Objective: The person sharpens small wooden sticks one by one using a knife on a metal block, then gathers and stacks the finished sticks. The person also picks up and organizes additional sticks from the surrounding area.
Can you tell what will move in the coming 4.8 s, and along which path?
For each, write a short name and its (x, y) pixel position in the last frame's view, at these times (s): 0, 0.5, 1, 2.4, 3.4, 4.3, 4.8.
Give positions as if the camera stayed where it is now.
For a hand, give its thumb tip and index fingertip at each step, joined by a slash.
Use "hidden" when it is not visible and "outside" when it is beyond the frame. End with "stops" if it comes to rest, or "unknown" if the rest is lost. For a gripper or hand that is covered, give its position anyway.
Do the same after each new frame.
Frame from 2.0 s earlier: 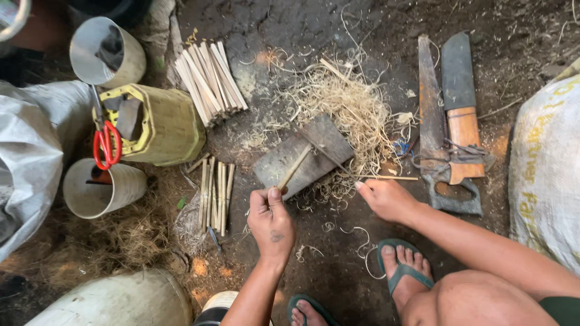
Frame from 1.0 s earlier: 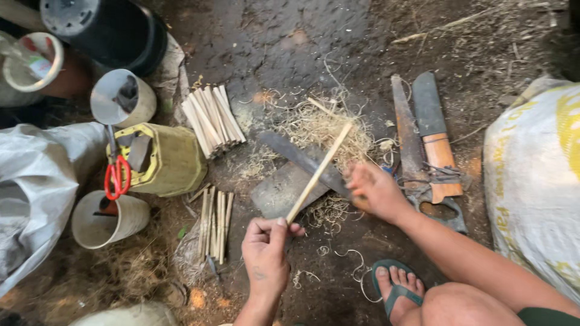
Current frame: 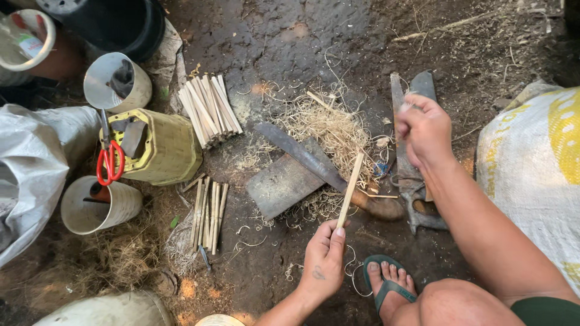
large knife with brown wooden handle: (324, 170) (324, 170) (318, 168) (333, 163) (295, 193) (294, 189) (325, 185)
thin bamboo stick: (350, 191) (345, 188) (337, 181) (284, 185) (292, 181) (291, 178) (289, 183)
left hand: (342, 229)/(350, 225) (340, 225)/(339, 219) (333, 220)/(341, 219) (279, 199)/(273, 194) (281, 200)/(275, 201) stops
right hand: (401, 106)/(399, 105) (362, 154)/(359, 163) (344, 181)/(342, 184) (353, 190)/(357, 210) (337, 216)/(346, 224) (338, 214)/(347, 220) (339, 204)/(351, 216)

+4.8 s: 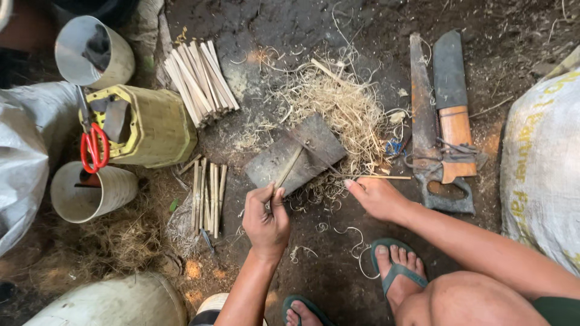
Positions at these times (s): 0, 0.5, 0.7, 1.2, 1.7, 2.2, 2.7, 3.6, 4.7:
large knife with brown wooden handle: (328, 166) (309, 173) (334, 163) (330, 162) (333, 163) (288, 176) (321, 177) (334, 169) (332, 167)
right hand: (343, 186)/(357, 198) (350, 194)/(359, 201) (354, 183)/(369, 193) (348, 184)/(358, 195) (352, 179)/(366, 190) (332, 202)/(344, 209) (349, 198)/(359, 205) (348, 190)/(360, 203) (352, 189)/(365, 198)

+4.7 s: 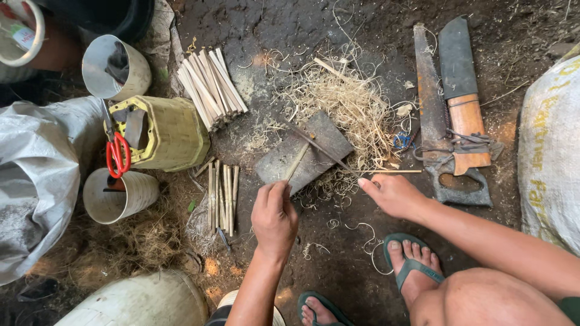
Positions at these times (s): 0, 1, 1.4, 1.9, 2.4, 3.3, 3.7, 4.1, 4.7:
large knife with brown wooden handle: (337, 161) (330, 156) (333, 163) (312, 180) (332, 164) (330, 170) (317, 186) (333, 162) (318, 154)
thin bamboo stick: (295, 164) (294, 165) (300, 164) (302, 164) (300, 164) (294, 169) (288, 158) (247, 158) (339, 152)
left hand: (285, 190)/(282, 182) (282, 192)/(281, 186) (288, 196)/(290, 189) (298, 202)/(301, 192) (288, 200)/(292, 191) (282, 194)/(281, 187) (281, 191)/(277, 186) (230, 188)/(223, 184) (315, 201)/(315, 194)
right hand: (358, 182)/(372, 191) (356, 180)/(371, 192) (357, 185)/(370, 194) (363, 200)/(373, 206) (361, 190)/(371, 197) (366, 197)/(379, 204) (361, 206)/(370, 210) (365, 183)/(384, 188) (348, 153)/(336, 148)

